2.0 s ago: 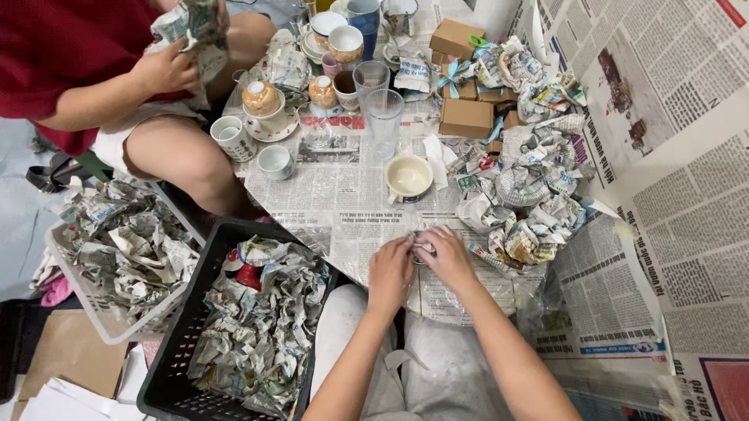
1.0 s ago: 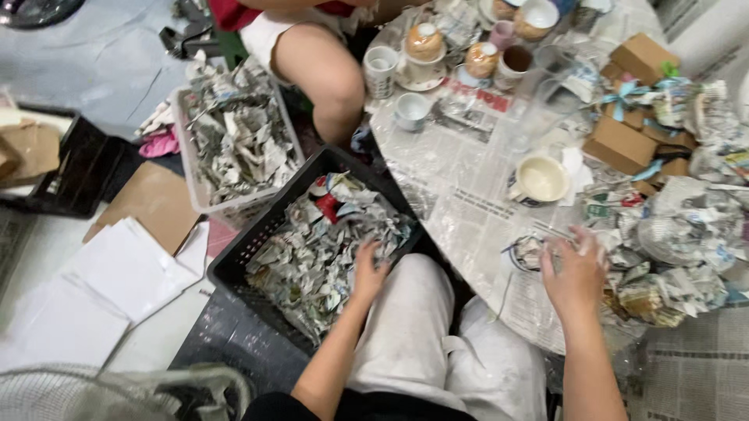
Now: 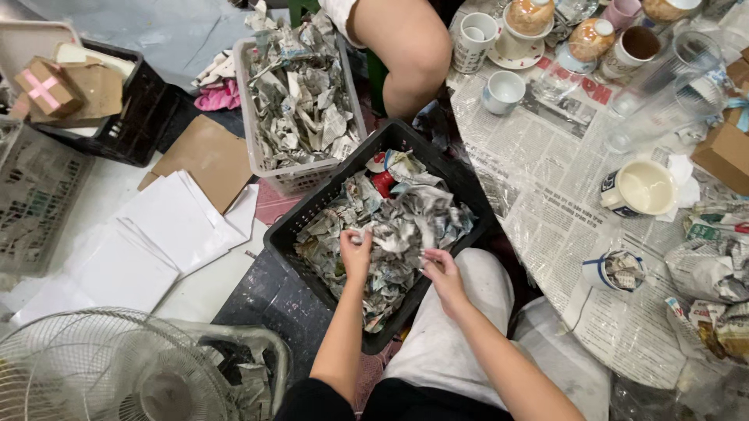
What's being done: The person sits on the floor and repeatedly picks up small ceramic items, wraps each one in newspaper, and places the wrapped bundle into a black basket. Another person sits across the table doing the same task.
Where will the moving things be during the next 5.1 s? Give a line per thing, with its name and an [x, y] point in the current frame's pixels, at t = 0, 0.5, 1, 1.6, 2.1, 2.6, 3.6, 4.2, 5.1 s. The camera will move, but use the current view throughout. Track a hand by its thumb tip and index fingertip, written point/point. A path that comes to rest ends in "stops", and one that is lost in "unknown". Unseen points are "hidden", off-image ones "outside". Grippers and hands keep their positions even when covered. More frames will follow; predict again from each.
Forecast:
crumpled newspaper sheet: [404, 228] [405, 243] [486, 264] [645, 328] [652, 282] [630, 260] [637, 263] [644, 255] [630, 258]
left hand: [370, 231]/[360, 236] [363, 270]/[353, 264] [423, 258]/[418, 242] [558, 303]/[562, 287] [550, 244]/[543, 240] [571, 231]/[575, 217] [575, 255]/[566, 244] [598, 239]/[587, 224] [591, 231]/[588, 226]
right hand: [425, 261]/[426, 251] [406, 267]/[402, 254] [488, 298]/[492, 278] [651, 347]/[617, 321] [657, 298]/[665, 297] [623, 270]/[625, 257] [624, 264]/[617, 250] [623, 251]/[624, 246] [628, 241]/[621, 239]

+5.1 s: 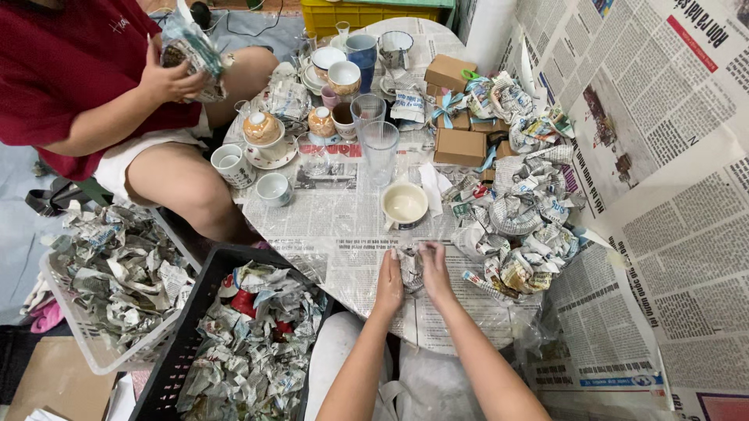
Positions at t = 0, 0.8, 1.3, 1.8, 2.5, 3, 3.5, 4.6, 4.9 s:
left hand: [394, 255]/[398, 249] [398, 264]/[403, 256] [422, 289]/[400, 252] [423, 298]/[403, 255] [422, 290]/[393, 251] [401, 267]/[401, 259] [395, 267]/[407, 263] [429, 290]/[397, 258] [423, 295]/[397, 259]
right hand: [425, 246]/[426, 244] [417, 287]/[416, 267] [416, 273]/[418, 270] [424, 279]/[419, 266] [436, 281]/[428, 265] [429, 283]/[430, 274] [406, 305]/[414, 261] [434, 298]/[435, 292] [421, 283]/[416, 269]

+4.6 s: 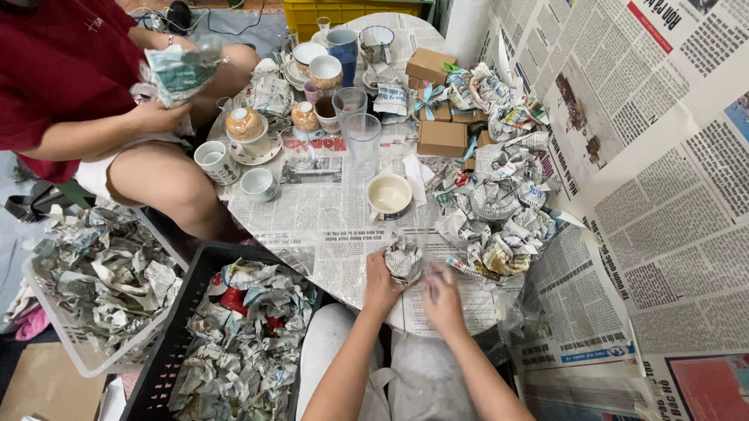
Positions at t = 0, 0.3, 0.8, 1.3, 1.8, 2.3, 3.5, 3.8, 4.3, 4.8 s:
crumpled newspaper sheet: [404, 260] [397, 263] [394, 266] [401, 252] [387, 253] [387, 254] [439, 255] [476, 233] [523, 202] [517, 182]
left hand: [416, 277]/[384, 247] [410, 282]/[384, 248] [406, 285]/[388, 244] [396, 274]/[389, 243] [396, 271]/[390, 248] [399, 278]/[389, 251] [418, 249]/[431, 237] [453, 228]/[467, 223] [497, 189]/[484, 181] [489, 207]/[480, 185]
right hand: [421, 284]/[421, 279] [407, 269]/[402, 256] [398, 264]/[395, 254] [395, 269]/[392, 249] [380, 265]/[389, 252] [381, 264]/[387, 249] [432, 253]/[445, 234] [471, 235]/[502, 205] [520, 191]/[531, 185] [499, 182]/[512, 171]

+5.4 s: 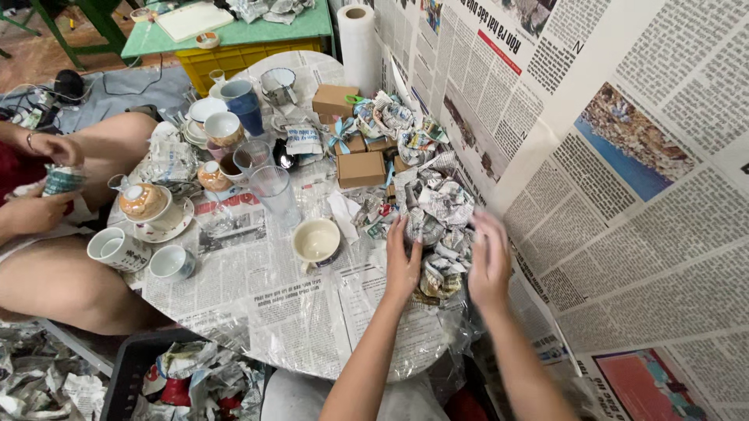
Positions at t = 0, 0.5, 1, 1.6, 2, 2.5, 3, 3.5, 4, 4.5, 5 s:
left hand: [419, 238]/[405, 216] [375, 270]/[358, 257] [383, 252]/[383, 236] [403, 275]/[380, 245] [399, 273]/[379, 244] [376, 255]/[383, 239] [381, 252]/[381, 238] [381, 248]/[372, 240] [416, 258]/[396, 222] [413, 256]/[398, 221] [422, 257]/[397, 222]
right hand: [477, 236]/[473, 216] [464, 269]/[465, 261] [468, 307]/[478, 291] [385, 237]/[384, 230] [393, 254]/[393, 253] [390, 271]/[383, 248] [399, 229]/[391, 214] [413, 248]/[396, 225] [429, 253]/[408, 208] [431, 257]/[407, 204] [440, 251]/[406, 207]

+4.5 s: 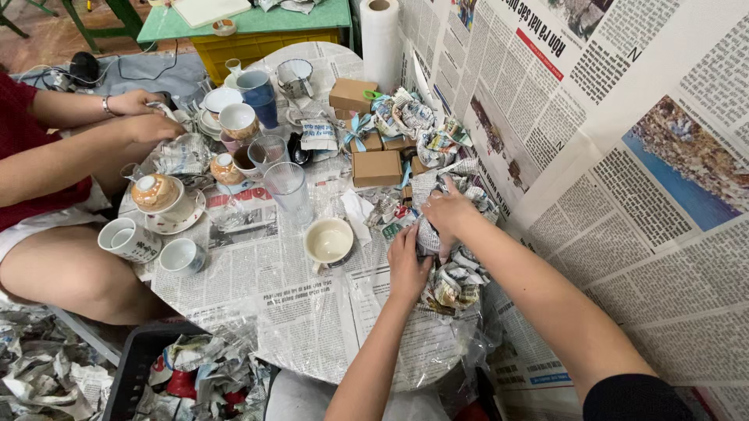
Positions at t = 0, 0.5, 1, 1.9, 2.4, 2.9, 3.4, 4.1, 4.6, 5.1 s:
left hand: [430, 260]/[416, 223] [439, 261]/[415, 224] [438, 260]/[413, 224] [393, 256]/[379, 235] [395, 264]/[394, 248] [395, 254]/[397, 242] [392, 260]/[391, 245] [341, 300]/[342, 281] [258, 398]/[260, 384] outside
right hand: [449, 262]/[426, 205] [458, 256]/[424, 208] [455, 258]/[426, 206] [432, 244]/[418, 199] [403, 251]/[404, 248] [398, 256]/[395, 245] [404, 270]/[393, 259] [366, 316]/[358, 302] [284, 395]/[274, 387] outside

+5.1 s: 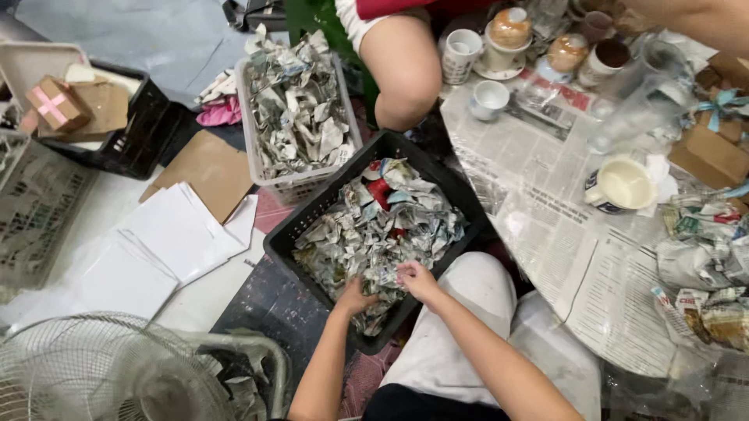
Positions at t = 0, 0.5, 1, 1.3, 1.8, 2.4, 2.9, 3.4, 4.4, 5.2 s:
small pale blue teacup: [489, 99] [489, 99] [489, 99] [489, 99] [489, 99] [489, 99] [487, 100] [556, 171] [591, 269] [618, 278]
left hand: [379, 297]/[361, 274] [372, 300]/[364, 293] [380, 285]/[372, 279] [395, 280]/[379, 261] [395, 292]/[384, 262] [418, 203]/[420, 183] [477, 135]/[486, 109] [531, 188]/[537, 183] [539, 271]/[549, 258] [408, 267]/[412, 250]
right hand: [400, 275]/[395, 268] [387, 288]/[390, 274] [385, 305]/[386, 273] [395, 268]/[405, 258] [406, 262]/[414, 257] [397, 267]/[404, 247] [403, 266]/[422, 241] [504, 270]/[510, 257] [597, 289]/[608, 280] [517, 273]/[536, 254]

